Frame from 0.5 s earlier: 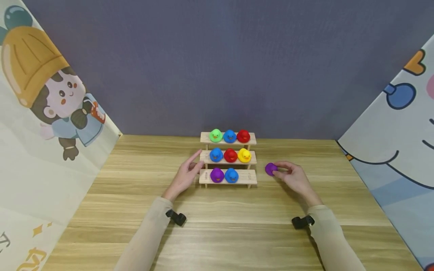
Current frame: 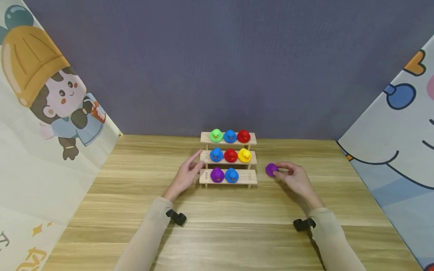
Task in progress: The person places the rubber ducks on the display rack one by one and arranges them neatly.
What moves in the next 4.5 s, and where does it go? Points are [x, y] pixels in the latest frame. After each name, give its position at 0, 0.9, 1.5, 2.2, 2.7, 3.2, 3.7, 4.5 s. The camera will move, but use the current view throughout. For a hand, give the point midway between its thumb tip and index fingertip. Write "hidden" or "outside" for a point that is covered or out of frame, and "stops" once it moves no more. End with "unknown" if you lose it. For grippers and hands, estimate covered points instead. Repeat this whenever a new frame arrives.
purple rubber duck: [271, 170] [267, 171] [260, 174] [250, 176] [246, 175] stops
right hand: [277, 170] [275, 172] [267, 174] [255, 177] [250, 176] [249, 176] [249, 176] [254, 171]

